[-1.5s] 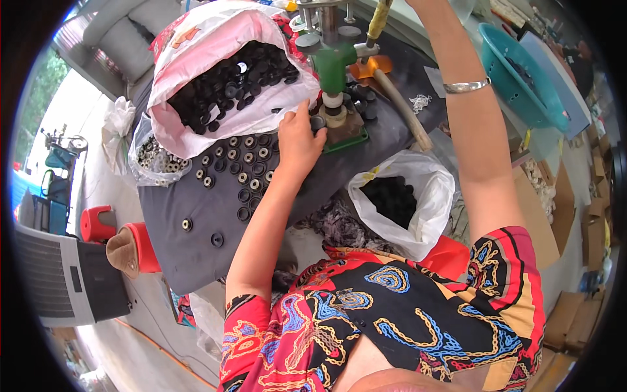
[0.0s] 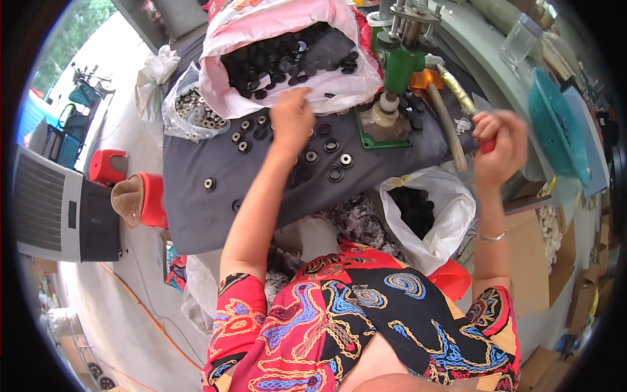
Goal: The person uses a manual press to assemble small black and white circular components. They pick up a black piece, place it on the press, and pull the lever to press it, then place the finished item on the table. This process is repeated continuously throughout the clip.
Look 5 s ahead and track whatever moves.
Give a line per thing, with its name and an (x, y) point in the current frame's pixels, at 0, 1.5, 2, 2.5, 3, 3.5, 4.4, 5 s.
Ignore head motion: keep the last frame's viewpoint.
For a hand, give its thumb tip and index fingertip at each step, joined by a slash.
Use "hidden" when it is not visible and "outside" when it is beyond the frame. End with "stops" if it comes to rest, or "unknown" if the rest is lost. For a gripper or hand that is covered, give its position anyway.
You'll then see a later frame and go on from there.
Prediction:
press lever with red knob: (458, 93) (458, 34) (469, 40) (457, 33) (457, 32) (453, 34) (455, 107) (458, 36)
black round cap: hidden (235, 160) (244, 133) (273, 128) (307, 123) (347, 120) hidden hidden
black ring with metal bearing: (243, 147) (243, 147) hidden hidden hidden (350, 120) hidden hidden
left hand: (306, 103)/(309, 90) (237, 162)/(230, 152) (252, 144)/(248, 133) (247, 154)/(244, 142) (246, 156)/(243, 144) (352, 129)/(342, 100) (377, 123)/(369, 92) (283, 76)/(286, 72)
right hand: (503, 122)/(494, 109) outside outside outside outside outside (489, 153)/(483, 143) outside

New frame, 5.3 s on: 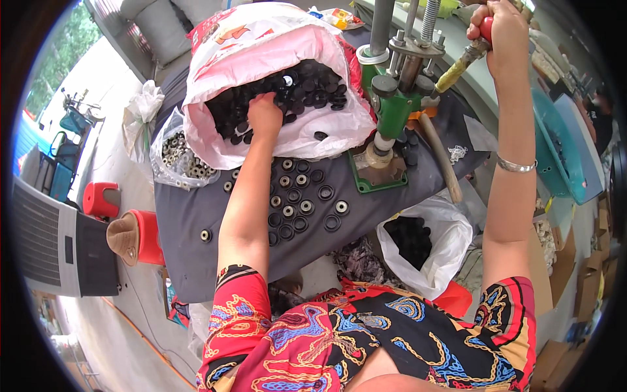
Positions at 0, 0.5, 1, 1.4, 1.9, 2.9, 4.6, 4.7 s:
press lever with red knob: (457, 69) (445, 67) (448, 69) (446, 71) (451, 71) (447, 65) (442, 67) (441, 69)
left hand: (271, 104)/(273, 94) (295, 104)/(291, 99) (307, 116)/(304, 110) (308, 113)/(303, 112) (310, 115)/(314, 112) (169, 131)/(185, 117) (237, 191)/(230, 177) (241, 190)/(234, 176)
right hand: (495, 11)/(481, 2) (474, 4)/outside (474, 4)/outside (475, 7)/outside (483, 6)/outside outside outside outside

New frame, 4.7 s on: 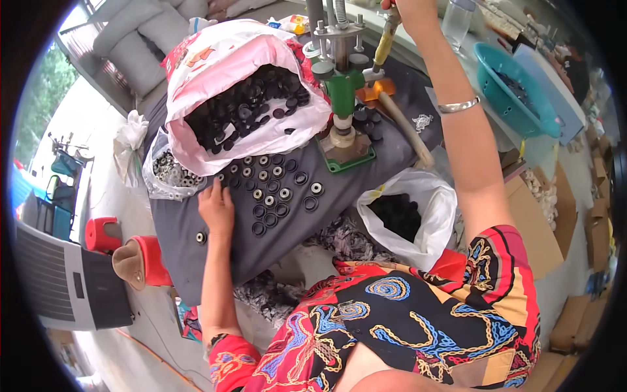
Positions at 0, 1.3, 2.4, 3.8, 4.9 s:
press lever with red knob: (384, 45) (399, 108) (393, 45) (391, 43) (382, 43)
left hand: (230, 189)/(222, 176) (337, 141)/(319, 115) (222, 121)/(208, 120) (214, 126)/(217, 121) (211, 125)/(209, 110)
right hand: outside (443, 141)/(435, 134) outside outside outside

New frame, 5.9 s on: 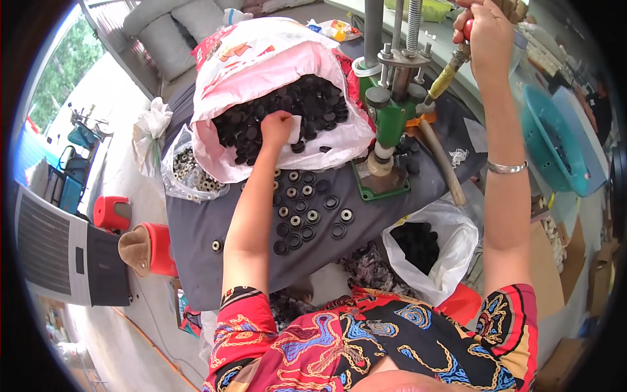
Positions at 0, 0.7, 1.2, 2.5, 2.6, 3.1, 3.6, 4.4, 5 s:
press lever with red knob: (444, 78) (445, 81) (445, 80) (428, 77) (430, 82) (439, 74) (440, 76) (446, 80) (445, 80)
white paper scrap: (295, 129) (252, 121) (241, 141) stops
left hand: (291, 121)/(289, 114) (248, 121)/(248, 119) (277, 128)/(280, 117) (247, 133)/(248, 133) (226, 139)/(230, 144) (228, 203)/(225, 200) (242, 200)/(236, 189) (249, 187)/(245, 177) (252, 188)/(249, 177)
right hand: (479, 9)/(462, 4) (480, 5)/(461, 0) (481, 6)/(461, 1) (450, 3)/(436, 0) (458, 8)/(449, 3) (460, 1)/outside (469, 1)/(451, 6) (470, 12)/(452, 4) (467, 12)/(452, 7)

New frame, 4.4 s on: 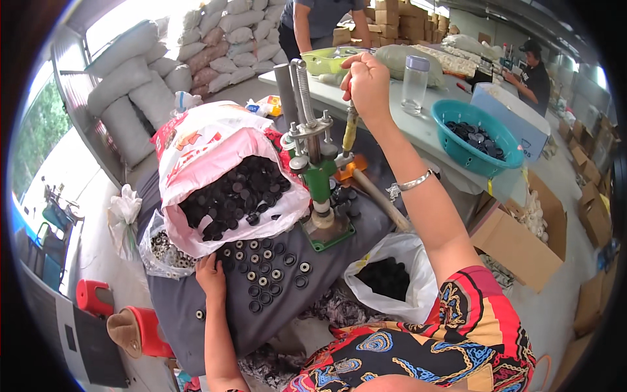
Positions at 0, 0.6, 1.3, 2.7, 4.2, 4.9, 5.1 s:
press lever with red knob: (350, 132) (349, 133) (349, 134) (366, 178) (350, 139) (340, 137) (356, 136)
left hand: (218, 262)/(213, 254) (221, 263)/(217, 254) (244, 255)/(234, 244) (237, 261)/(240, 251) (224, 294)/(219, 284) (224, 281)/(218, 269) (229, 272)/(224, 261)
right hand: (356, 67)/(342, 67) (355, 68)/(342, 68) (355, 57)/(343, 60) (410, 169)/(399, 166) (372, 69)/(359, 67) (347, 75)/(337, 76) (369, 75)/(355, 76)

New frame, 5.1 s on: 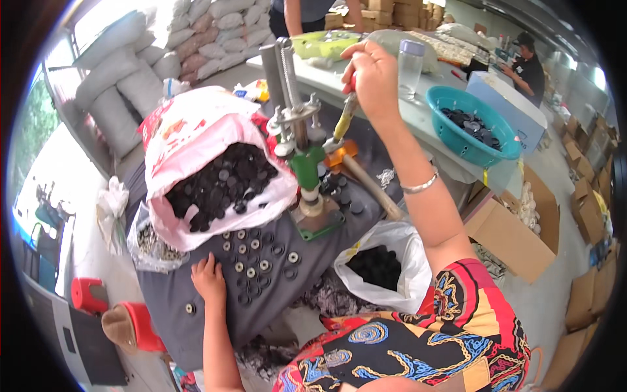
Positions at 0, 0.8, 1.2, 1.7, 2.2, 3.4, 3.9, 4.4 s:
press lever with red knob: (344, 122) (340, 128) (355, 182) (348, 139) (335, 118) hidden hidden (333, 129)
left hand: (217, 266)/(211, 254) (313, 207)/(295, 188) (311, 210)/(290, 189) (218, 242)/(217, 234) (222, 221)/(220, 218) (222, 255)/(215, 246) (230, 249)/(224, 239) (228, 247)/(220, 239)
right hand: (358, 57)/(342, 59) (364, 57)/(349, 57) (399, 190)/(388, 188) (387, 87)/(371, 86) (337, 46)/(323, 52) unknown

